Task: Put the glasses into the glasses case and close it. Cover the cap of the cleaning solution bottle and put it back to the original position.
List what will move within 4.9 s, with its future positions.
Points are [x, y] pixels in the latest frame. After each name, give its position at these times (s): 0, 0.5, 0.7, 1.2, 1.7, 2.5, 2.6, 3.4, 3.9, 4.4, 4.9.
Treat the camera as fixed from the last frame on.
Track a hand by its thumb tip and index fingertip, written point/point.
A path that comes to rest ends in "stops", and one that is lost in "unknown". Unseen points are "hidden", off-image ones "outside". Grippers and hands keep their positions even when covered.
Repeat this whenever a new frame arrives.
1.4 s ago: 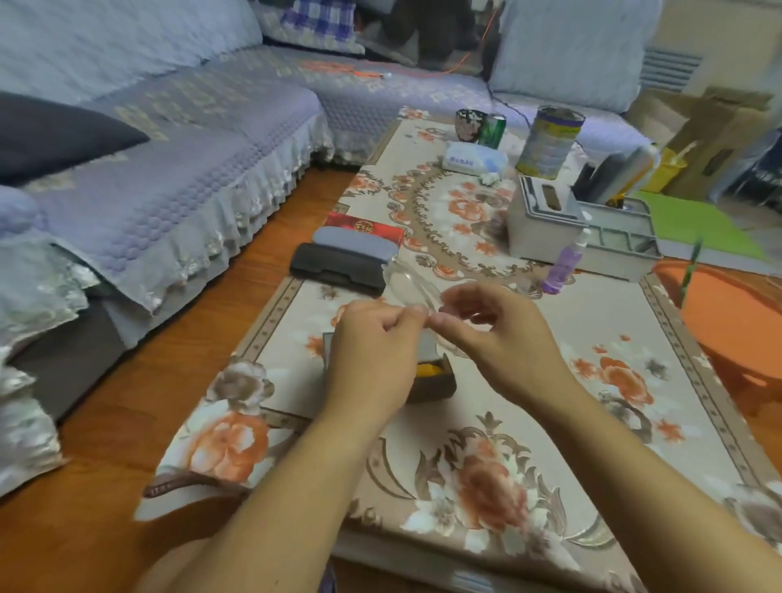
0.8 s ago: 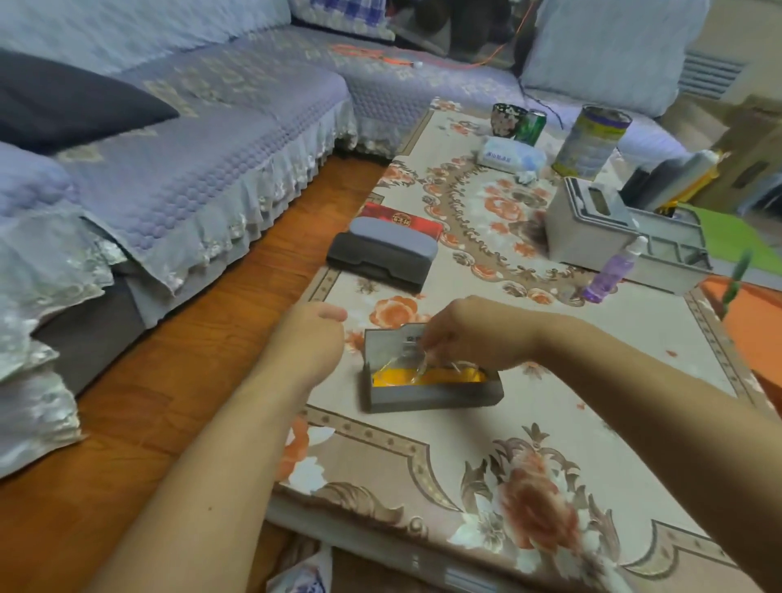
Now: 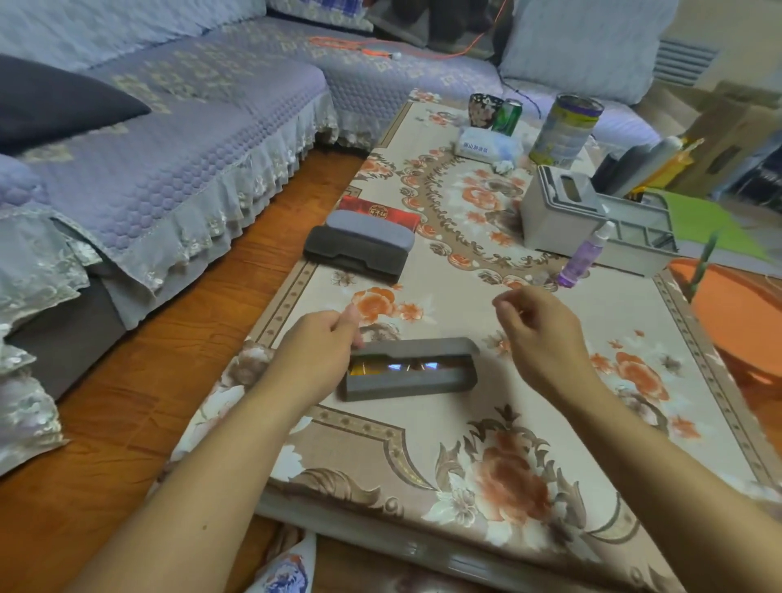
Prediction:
gray rectangular glasses case: [408, 369] [405, 370] [403, 369] [363, 284] [341, 277] stops
purple spray bottle: [584, 257] [584, 257] [584, 257] [584, 257] [584, 257] [584, 257] [584, 257] [455, 296] [504, 332] [544, 340] [636, 206]
small clear bottle cap: hidden hidden hidden hidden hidden hidden hidden [531, 274] [591, 307] [630, 303] [707, 173]
left hand: [353, 307]/[364, 341] [382, 370]/[383, 334] [377, 385]/[365, 331] [298, 321]/[275, 268] [310, 335]/[291, 302] [481, 344]/[474, 323] [480, 342]/[474, 325] [511, 284]/[493, 305] [561, 333]/[555, 314] [583, 348]/[588, 320] [510, 305]/[494, 285]
right hand: [505, 298]/[491, 299] [448, 351]/[438, 336] [444, 367]/[436, 324] [407, 314]/[402, 295] [375, 296]/[377, 282] [584, 294]/[612, 275] [572, 269]/[609, 257] [537, 279]/[535, 273] [588, 301]/[602, 299] [586, 329]/[627, 291] [681, 182]/[686, 181]

